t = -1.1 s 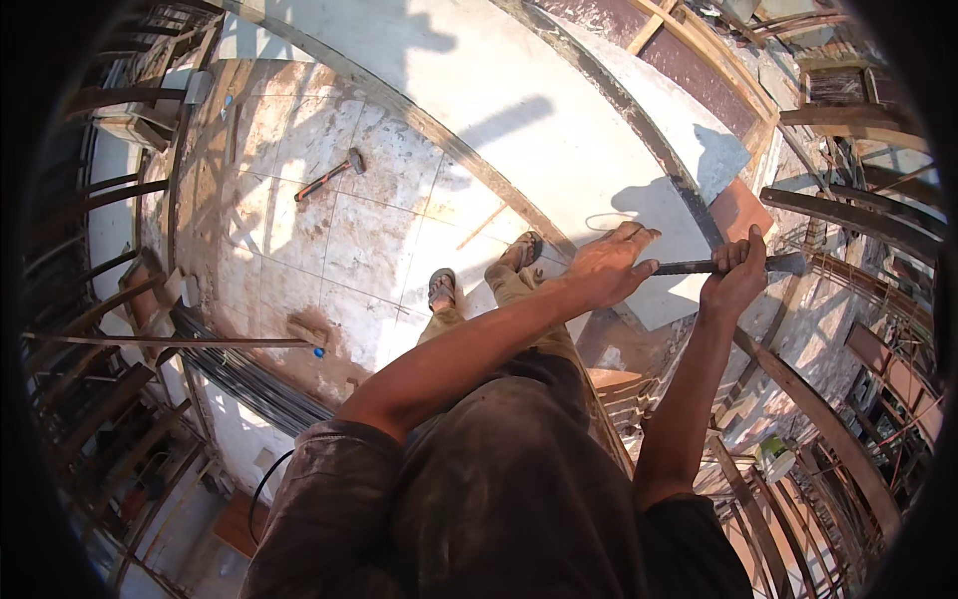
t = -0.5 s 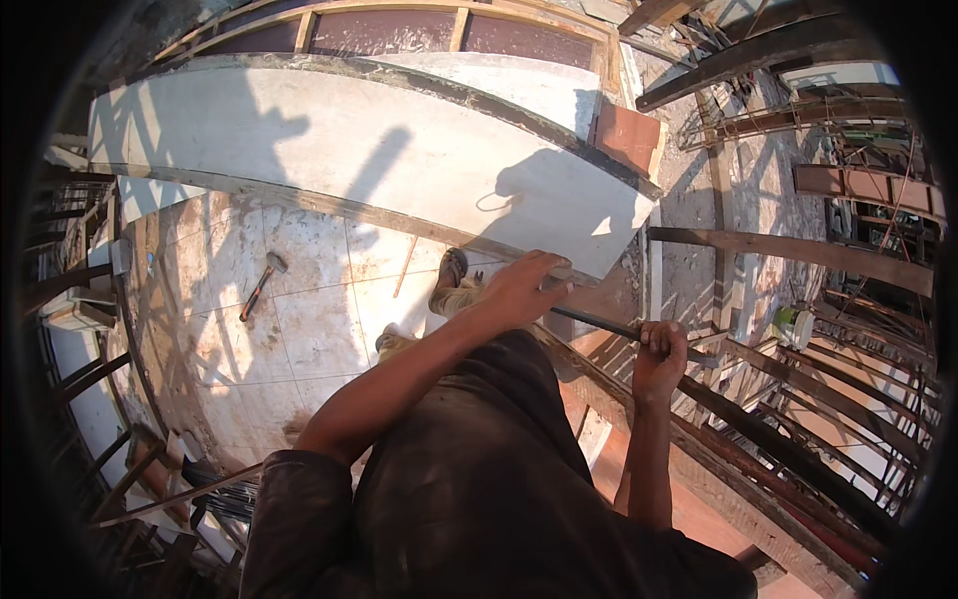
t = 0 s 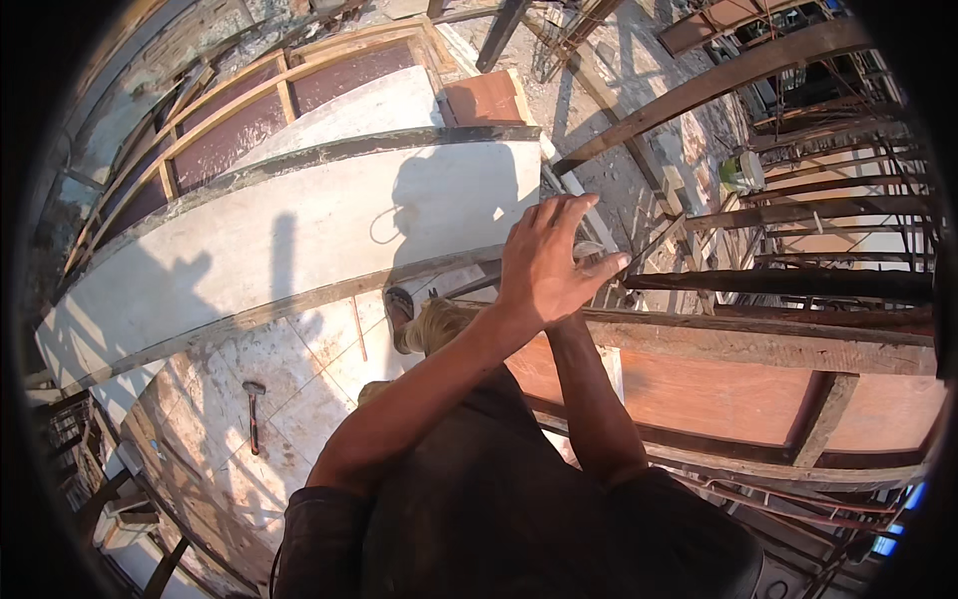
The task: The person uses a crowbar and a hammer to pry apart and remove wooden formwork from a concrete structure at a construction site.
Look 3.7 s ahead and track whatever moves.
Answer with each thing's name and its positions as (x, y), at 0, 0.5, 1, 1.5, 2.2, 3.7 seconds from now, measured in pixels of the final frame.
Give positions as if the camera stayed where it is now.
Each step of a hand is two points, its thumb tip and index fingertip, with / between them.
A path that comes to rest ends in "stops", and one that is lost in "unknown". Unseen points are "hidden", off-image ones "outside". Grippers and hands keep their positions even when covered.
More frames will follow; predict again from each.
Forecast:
dark steel crowbar: (482, 283) (506, 310) (507, 406) (486, 427) (471, 502) hidden
left hand: (607, 264)/(585, 223) (549, 315)/(516, 324) (594, 463)/(580, 455) (561, 508)/(563, 503) (461, 503)/(463, 510) (348, 471)/(335, 460)
right hand: (532, 272)/(529, 263) (471, 320)/(476, 306) (551, 423)/(556, 409) (556, 473)/(561, 463) (453, 496)/(463, 474) (520, 509)/(528, 503)

